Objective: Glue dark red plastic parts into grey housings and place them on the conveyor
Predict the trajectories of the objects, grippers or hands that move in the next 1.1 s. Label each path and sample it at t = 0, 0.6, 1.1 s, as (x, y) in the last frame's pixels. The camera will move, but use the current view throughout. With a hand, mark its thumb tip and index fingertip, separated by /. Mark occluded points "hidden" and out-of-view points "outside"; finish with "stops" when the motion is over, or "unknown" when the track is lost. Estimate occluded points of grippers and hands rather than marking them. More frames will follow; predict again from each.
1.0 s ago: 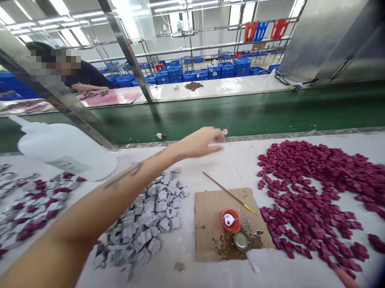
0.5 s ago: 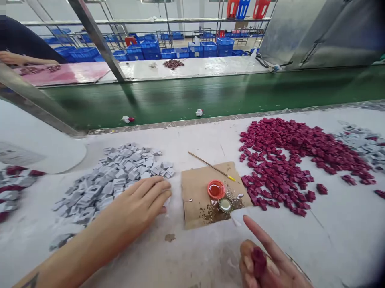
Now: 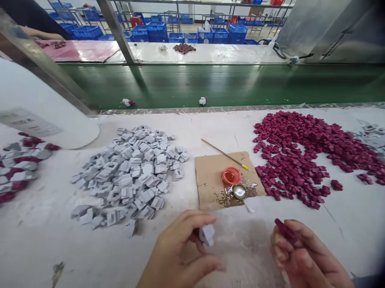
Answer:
dark red plastic part: (286, 232) (248, 196) (245, 196)
right hand: (294, 246)/(283, 226) (257, 201)/(250, 197) (253, 204)/(245, 199)

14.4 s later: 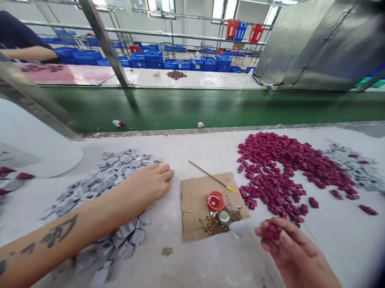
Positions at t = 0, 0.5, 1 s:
dark red plastic part: (273, 232) (232, 218) (225, 217)
right hand: (277, 235)/(269, 224) (242, 226)/(232, 220) (234, 223)/(226, 219)

